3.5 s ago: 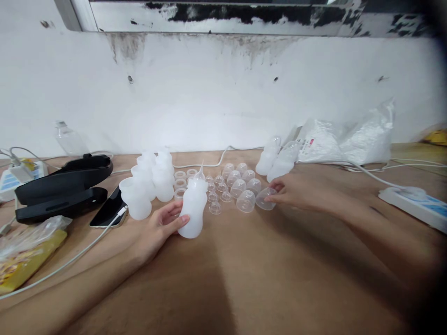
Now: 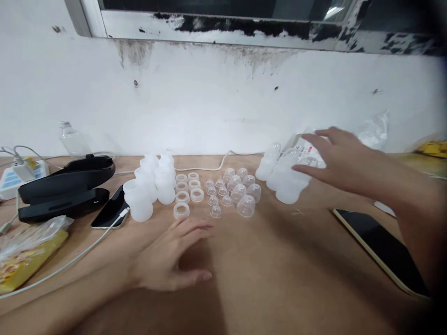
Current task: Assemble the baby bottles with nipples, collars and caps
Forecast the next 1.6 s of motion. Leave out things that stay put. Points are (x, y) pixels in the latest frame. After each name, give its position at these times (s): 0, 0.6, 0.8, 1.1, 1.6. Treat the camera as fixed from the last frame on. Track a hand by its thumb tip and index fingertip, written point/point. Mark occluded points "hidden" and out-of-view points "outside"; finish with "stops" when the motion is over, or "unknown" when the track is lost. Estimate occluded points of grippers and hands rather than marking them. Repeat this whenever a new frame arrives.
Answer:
left hand: (208, 274)/(217, 235) (203, 289)/(211, 228) (202, 290)/(211, 230) (201, 291)/(211, 230) (194, 252)/(199, 219)
right hand: (288, 168)/(295, 140) (216, 269)/(203, 233) (215, 270)/(204, 233) unknown

